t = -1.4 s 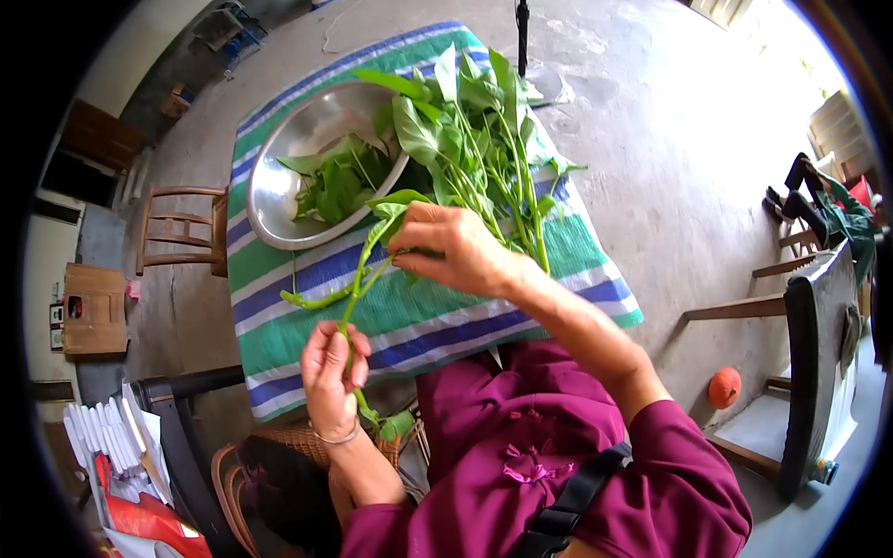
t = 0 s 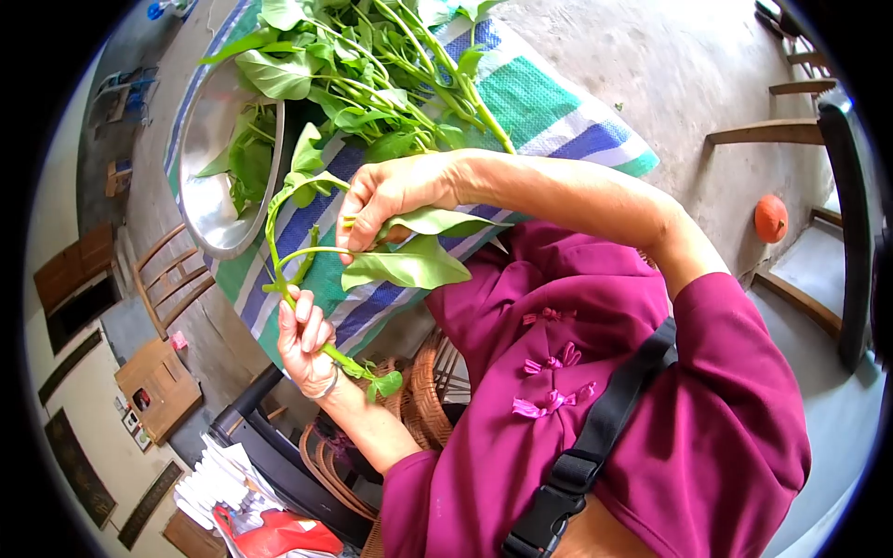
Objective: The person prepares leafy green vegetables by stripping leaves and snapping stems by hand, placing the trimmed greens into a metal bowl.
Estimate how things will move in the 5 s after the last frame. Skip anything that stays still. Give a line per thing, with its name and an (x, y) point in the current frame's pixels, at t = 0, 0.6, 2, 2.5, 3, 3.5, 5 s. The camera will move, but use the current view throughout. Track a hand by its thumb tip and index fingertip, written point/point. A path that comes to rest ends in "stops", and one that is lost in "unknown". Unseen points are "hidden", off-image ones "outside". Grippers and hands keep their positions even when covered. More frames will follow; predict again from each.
green water spinach stem: (283, 286) (283, 305) (297, 297) (305, 298) (315, 301) (253, 291) (251, 296)
handful of water spinach leaves: (414, 248) (415, 222) (378, 139) (362, 228) (406, 257) (371, 150) (357, 276)
left hand: (279, 305)/(293, 287) (280, 326)/(292, 310) (298, 319)/(308, 311) (304, 314)/(312, 305) (318, 310)/(323, 309) (254, 299)/(253, 291) (307, 226)/(325, 223)
right hand: (350, 252)/(345, 261) (350, 186)/(352, 189) (343, 49)/(347, 59) (292, 194)/(284, 177) (355, 251)/(351, 242) (327, 39)/(312, 55) (314, 241)/(306, 243)

